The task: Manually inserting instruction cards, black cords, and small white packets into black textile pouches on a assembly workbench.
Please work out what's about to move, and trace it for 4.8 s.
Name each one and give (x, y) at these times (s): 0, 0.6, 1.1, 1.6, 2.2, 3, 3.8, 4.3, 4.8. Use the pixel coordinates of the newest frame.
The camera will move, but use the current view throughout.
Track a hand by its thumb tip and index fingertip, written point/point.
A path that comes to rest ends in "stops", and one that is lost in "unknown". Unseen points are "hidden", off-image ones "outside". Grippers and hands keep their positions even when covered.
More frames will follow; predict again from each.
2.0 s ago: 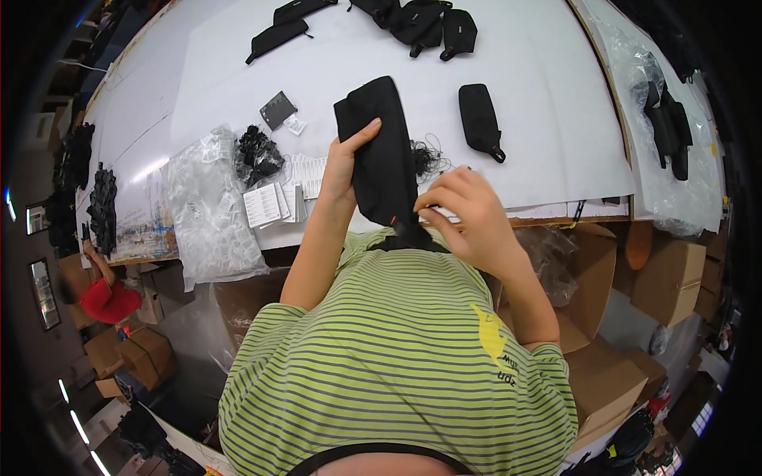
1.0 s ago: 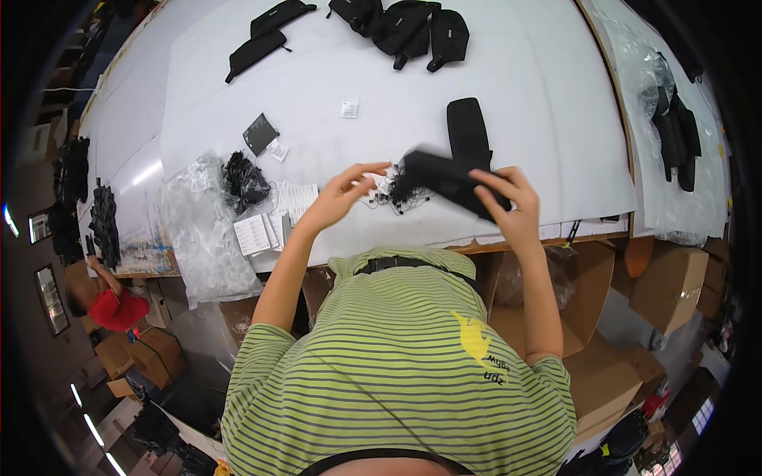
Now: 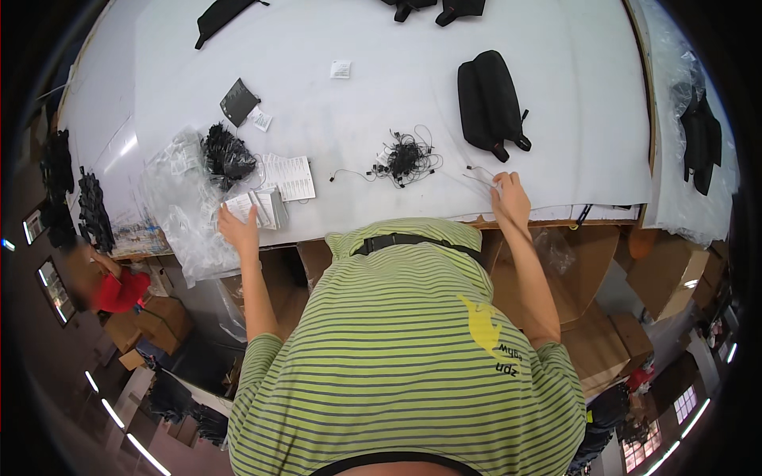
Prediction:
black zippered pouch: (223, 15) (223, 15) (223, 15) (223, 15) (223, 15) (240, 16) (357, 133) (352, 140) (353, 178)
black zippered pouch: outside outside outside outside outside outside (343, 89) (336, 104) (336, 104)
black card tag: hidden (248, 203) (248, 197) (336, 225) (357, 204) (372, 133) (405, 158) (397, 185) (384, 217)
thin black cord: (480, 170) (472, 163) (443, 177) (355, 203) (366, 165) (393, 107) (431, 150) (385, 176) (369, 189)
left hand: (247, 207)/(221, 204) (252, 205)/(245, 206) (252, 196)/(242, 192) (326, 208)/(325, 190) (348, 177)/(353, 159) (248, 10)/(235, 3) (344, 112)/(331, 105) (368, 178)/(365, 174) (364, 197)/(364, 190)
right hand: (494, 189)/(498, 182) (469, 173)/(475, 173) (454, 172)/(455, 172) (352, 209)/(357, 201) (365, 170)/(372, 166) (396, 108)/(394, 117) (432, 151)/(429, 158) (400, 183)/(404, 180) (376, 200)/(379, 190)

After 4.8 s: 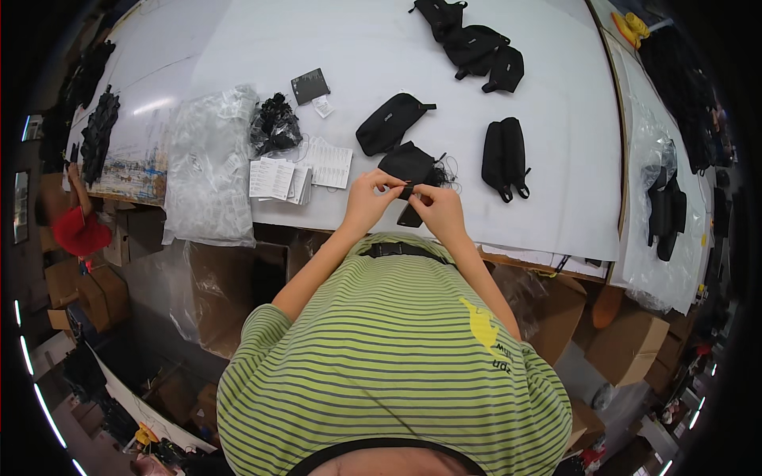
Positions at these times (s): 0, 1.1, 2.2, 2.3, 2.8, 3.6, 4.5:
black zippered pouch: (407, 164) (409, 182) (403, 215) (406, 214) (395, 203) (432, 230) (434, 224)
black card tag: (411, 215) (421, 206) (440, 246) (442, 248) (471, 257) (510, 182) (440, 183)
thin black cord: (406, 187) (417, 194) hidden hidden hidden (479, 207) hidden
left hand: (401, 191)/(402, 186) (410, 196)/(409, 195) (396, 200)/(413, 201) (394, 197)/(408, 197) (372, 205)/(377, 198) (397, 242)/(397, 234) (403, 224)/(408, 213)
right hand: (410, 198)/(412, 192) (428, 188)/(420, 193) (436, 224)/(438, 225) (439, 227)/(442, 230) (472, 262)/(470, 242) (511, 183)/(505, 182) (459, 189)/(467, 211)

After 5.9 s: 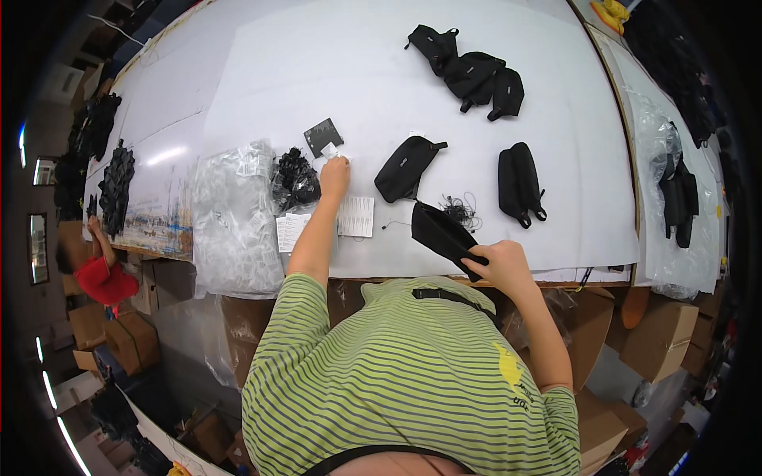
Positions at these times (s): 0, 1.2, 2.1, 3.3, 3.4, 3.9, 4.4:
black zippered pouch: (445, 236) (413, 199) (418, 204) (447, 268) (446, 264) (449, 270) (459, 294)
left hand: (348, 170)/(345, 158) (404, 191)/(406, 178) (408, 179)/(420, 178) (417, 252)/(418, 239) (426, 245)/(423, 231) (439, 226)/(437, 230) (456, 273)/(451, 262)
right hand: (467, 261)/(475, 254) (471, 225)/(472, 222) (456, 259)/(462, 254) (488, 274)/(485, 257) (488, 270)/(483, 256) (483, 254)/(474, 246) (493, 262)/(483, 258)

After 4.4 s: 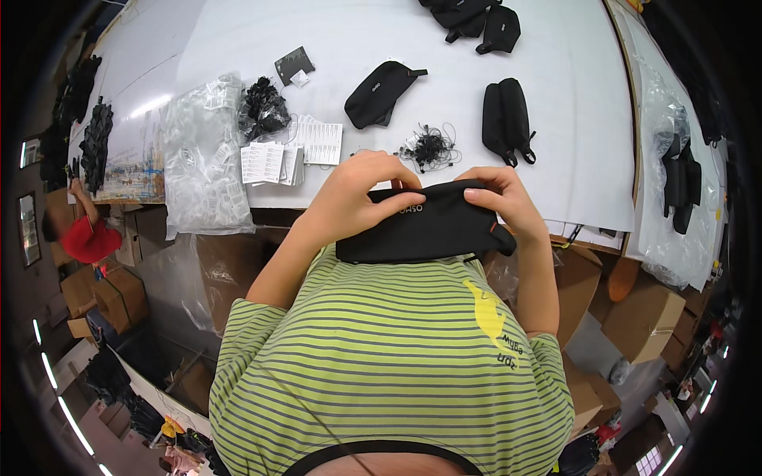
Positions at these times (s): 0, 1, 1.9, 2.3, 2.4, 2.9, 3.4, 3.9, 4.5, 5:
black zippered pouch: (423, 226) (427, 253) (472, 162) (529, 116) (528, 115) (530, 122) stops
black card tag: hidden hidden hidden hidden hidden (257, 157) (266, 159) (264, 159) (307, 163) (380, 182)
thin black cord: hidden hidden hidden hidden hidden hidden (462, 144) (459, 141) (481, 170) (468, 160)
left hand: (416, 199)/(410, 186) (412, 222)/(409, 216) (330, 155)/(331, 140) (276, 172)/(254, 163) (277, 174)/(258, 165) (251, 164)/(243, 160) (272, 165)/(261, 155) (268, 163)/(262, 157) (308, 162)/(301, 156) (381, 181)/(375, 174)
right hand: (463, 192)/(453, 188) (439, 218)/(443, 216) (522, 172)/(516, 145) (528, 156)/(529, 129) (518, 155)/(520, 133) (455, 132)/(459, 126) (469, 156)/(471, 153) (462, 144)/(464, 139) (492, 179)/(495, 173) (481, 162)/(484, 164)

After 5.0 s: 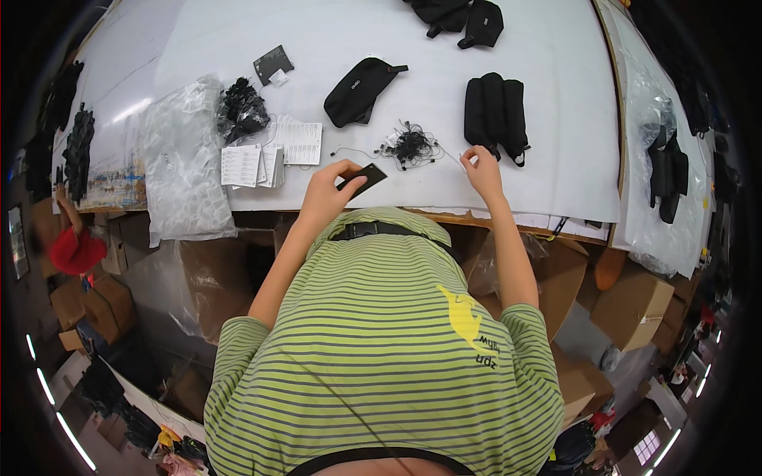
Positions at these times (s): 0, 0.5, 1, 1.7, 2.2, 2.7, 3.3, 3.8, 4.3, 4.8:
black zippered pouch: (358, 92) (358, 92) (358, 92) (358, 92) (358, 92) (358, 92) (358, 92) (351, 93) (367, 130) (370, 150)
black card tag: (362, 181) (392, 190) (401, 186) (412, 161) (418, 158) (412, 128) (409, 124) (431, 124) (397, 153) (358, 189)
thin black cord: (451, 156) (412, 168) (427, 169) (433, 156) (437, 134) (429, 108) (424, 105) (446, 107) (377, 159) (377, 173)
left hand: (362, 180)/(356, 173) (393, 188)/(394, 167) (403, 186)/(408, 164) (418, 168)/(426, 146) (423, 139)/(429, 132) (425, 107)/(424, 110) (420, 104)/(418, 108) (389, 81)/(387, 71) (368, 163)/(365, 158) (341, 166)/(342, 163)
right hand: (464, 158)/(468, 159) (413, 174)/(417, 172) (424, 172)/(429, 170) (431, 157)/(437, 157) (437, 140)/(439, 143) (431, 112)/(432, 118) (424, 109)/(427, 116) (450, 117)/(442, 122) (386, 164)/(387, 161) (404, 175)/(404, 166)

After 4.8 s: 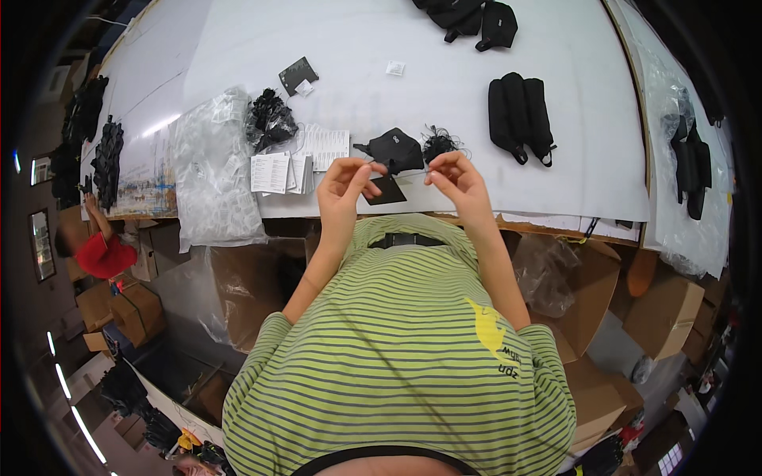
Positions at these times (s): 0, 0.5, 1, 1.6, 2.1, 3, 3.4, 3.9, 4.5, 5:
black zippered pouch: (394, 151) (397, 166) (401, 169) (402, 180) (433, 175) (445, 194) (443, 191) (389, 192) (409, 207) (402, 217)
black card tag: (385, 190) (420, 181) (424, 190) hidden hidden hidden hidden (485, 189) (447, 147) (446, 131)
thin black cord: (402, 174) (420, 188) (422, 193) hidden hidden hidden hidden hidden hidden hidden
left hand: (367, 168)/(368, 165) (412, 189)/(408, 191) (418, 197)/(411, 195) (460, 248)/(454, 240) (423, 206)/(432, 184) (423, 215)/(433, 205) (427, 213)/(426, 194) (382, 197)/(379, 185) (397, 213)/(396, 202) (393, 225)/(391, 213)
right hand: (430, 175)/(430, 166) (430, 183)/(428, 183) (429, 189)/(428, 189) (411, 208)/(411, 178) (455, 171)/(452, 169) (480, 195)/(475, 186) (474, 168)/(460, 158) (471, 198)/(471, 172) (457, 138)/(453, 153) (456, 126)/(458, 152)

